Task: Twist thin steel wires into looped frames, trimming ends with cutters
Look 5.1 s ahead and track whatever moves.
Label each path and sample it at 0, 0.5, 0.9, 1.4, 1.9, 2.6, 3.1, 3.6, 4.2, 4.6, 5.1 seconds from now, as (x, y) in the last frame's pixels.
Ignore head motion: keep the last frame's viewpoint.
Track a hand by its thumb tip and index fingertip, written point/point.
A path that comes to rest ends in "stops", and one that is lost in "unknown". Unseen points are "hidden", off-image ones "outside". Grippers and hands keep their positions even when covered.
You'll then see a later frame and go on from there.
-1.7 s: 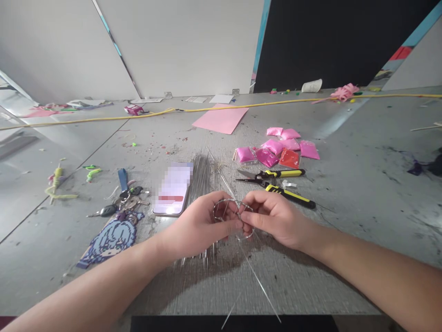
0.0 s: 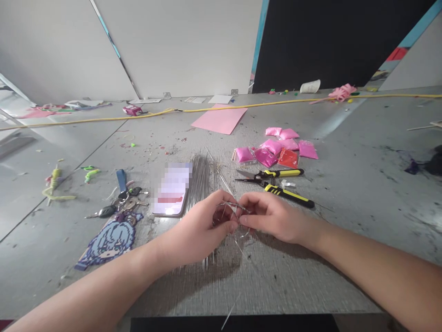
left hand: (237, 223)/(236, 213) (237, 228)/(238, 218) (239, 227)/(239, 216) (241, 226)/(238, 216) (242, 226)/(239, 218) (243, 230)/(243, 216) (240, 228)/(241, 216) (241, 219)/(237, 207) (241, 227)/(244, 215) (242, 223)/(245, 212) (244, 223)/(244, 213)
right hand: (237, 220)/(240, 220) (237, 226)/(244, 227) (238, 223)/(242, 226) (240, 224)/(242, 226) (235, 222)/(248, 226) (244, 224)/(253, 224) (239, 217)/(250, 224) (236, 215)/(244, 218) (240, 219)/(244, 220) (239, 220)/(238, 220) (252, 211)/(244, 214)

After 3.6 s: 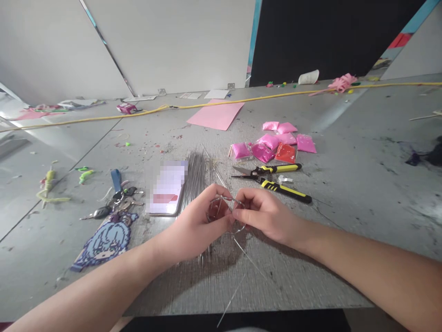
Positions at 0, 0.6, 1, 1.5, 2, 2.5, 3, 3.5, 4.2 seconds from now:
twisted steel wire loop frame: (227, 213) (230, 221) (231, 220) (235, 221) (235, 221) (235, 228) (232, 241) (229, 225) (229, 211)
left hand: (236, 217)/(232, 205) (236, 225)/(239, 213) (237, 221)/(240, 210) (239, 221)/(238, 210) (233, 221)/(237, 212) (236, 226)/(246, 215) (235, 241)/(246, 229) (236, 223)/(234, 218) (228, 208)/(231, 212)
right hand: (231, 213)/(239, 216) (236, 217)/(240, 218) (235, 218)/(234, 218) (247, 209)/(239, 212) (242, 211)/(241, 208) (251, 231)/(244, 230) (250, 244)/(250, 241) (239, 216)/(238, 218) (232, 211)/(236, 214)

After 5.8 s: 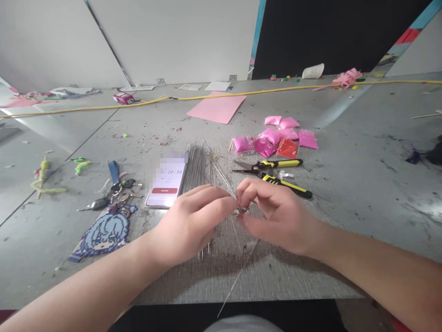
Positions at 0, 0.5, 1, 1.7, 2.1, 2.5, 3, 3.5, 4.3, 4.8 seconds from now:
twisted steel wire loop frame: (235, 211) (234, 207) (232, 204) (232, 207) (235, 215) (239, 235) (232, 247) (230, 208) (205, 186) (194, 170)
yellow and black cutters: (270, 172) (270, 172) (270, 172) (270, 172) (270, 172) (270, 172) (270, 172) (270, 172) (267, 172) (265, 164)
left hand: (213, 210)/(239, 214) (216, 210)/(234, 208) (225, 201)/(232, 204) (231, 209)/(235, 213) (233, 207)/(237, 212) (231, 228)/(247, 235) (230, 235)/(243, 246) (223, 210)/(229, 215) (219, 182)/(216, 182) (213, 178)/(198, 167)
right hand: (239, 219)/(246, 215) (239, 211)/(246, 217) (237, 211)/(238, 211) (238, 213)/(239, 221) (234, 218)/(235, 223) (250, 237)/(239, 236) (245, 250)/(234, 249) (237, 213)/(239, 217) (273, 191)/(276, 165) (275, 178)/(269, 167)

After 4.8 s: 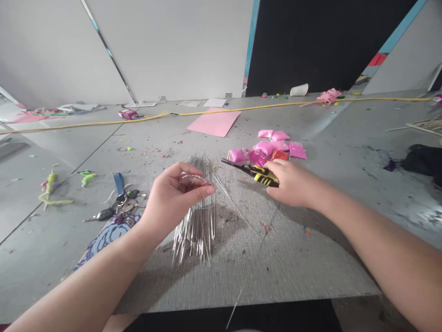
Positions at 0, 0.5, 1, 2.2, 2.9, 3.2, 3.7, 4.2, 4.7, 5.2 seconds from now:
twisted steel wire loop frame: (197, 180) (192, 178) (191, 179) (192, 190) (191, 189) (191, 186) (192, 186) (200, 198) (216, 198) (219, 197)
yellow and black cutters: (260, 173) (253, 186) (254, 193) (258, 195) (259, 193) (257, 193) (260, 170) (250, 183) (255, 177) (255, 177)
left hand: (214, 187)/(200, 177) (211, 184)/(194, 182) (212, 188)/(196, 187) (210, 199)/(187, 195) (211, 201)/(185, 195) (211, 198)/(185, 192) (209, 197)/(187, 192) (217, 209)/(219, 200) (213, 184)/(216, 185) (230, 198)/(223, 186)
right hand: (270, 186)/(264, 176) (264, 200)/(250, 187) (265, 203)/(254, 192) (272, 192)/(260, 188) (275, 189)/(262, 186) (273, 194)/(264, 192) (265, 179)/(268, 173) (249, 199)/(257, 178) (237, 217)/(230, 195) (237, 211)/(238, 214)

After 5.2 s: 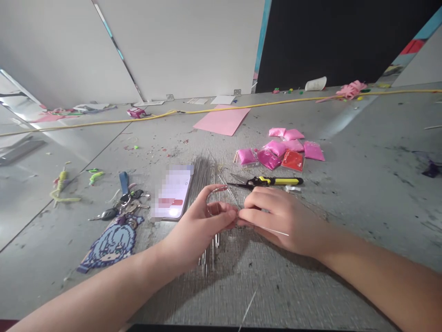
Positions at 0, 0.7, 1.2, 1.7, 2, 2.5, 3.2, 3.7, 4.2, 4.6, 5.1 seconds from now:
twisted steel wire loop frame: (224, 202) (225, 205) (223, 203) (221, 209) (224, 205) (226, 205) (235, 210) (234, 209) (230, 209) (230, 217) (232, 213)
left hand: (236, 205)/(228, 190) (239, 214)/(226, 198) (234, 208)/(220, 195) (230, 214)/(226, 205) (234, 210)/(222, 196) (238, 214)/(228, 201) (246, 223)/(236, 207) (242, 217)/(234, 207) (241, 214)/(233, 208) (244, 221)/(235, 214) (241, 218)/(232, 213)
right hand: (243, 219)/(245, 222) (246, 218)/(246, 223) (252, 241)/(244, 249) (241, 215)/(266, 236) (240, 221)/(247, 225) (250, 227)/(236, 218) (243, 219)/(243, 192) (244, 222)/(242, 189) (247, 224)/(236, 215) (254, 225)/(243, 227) (256, 224)/(242, 226)

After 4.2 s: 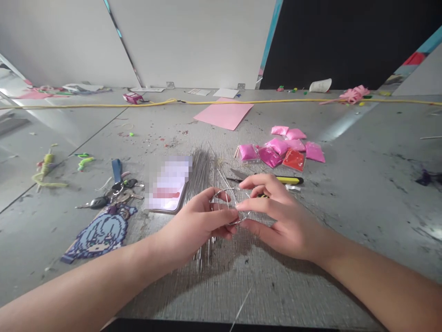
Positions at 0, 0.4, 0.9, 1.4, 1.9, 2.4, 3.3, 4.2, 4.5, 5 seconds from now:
twisted steel wire loop frame: (231, 205) (230, 213) (232, 208) (233, 207) (234, 202) (232, 203) (230, 198) (232, 206) (238, 226) (226, 204)
left hand: (242, 210)/(232, 204) (245, 218)/(234, 210) (242, 214)/(232, 209) (240, 209)/(234, 203) (247, 216)/(233, 206) (247, 219)/(228, 205) (243, 215)/(220, 203) (237, 216)/(220, 216) (234, 230)/(222, 239) (233, 206)/(225, 198)
right hand: (247, 221)/(237, 211) (253, 222)/(243, 224) (257, 221)/(242, 223) (248, 217)/(267, 185) (249, 216)/(256, 205) (243, 228)/(247, 218) (244, 215)/(248, 221) (249, 222)/(254, 224) (250, 224)/(250, 230) (257, 223)/(255, 218)

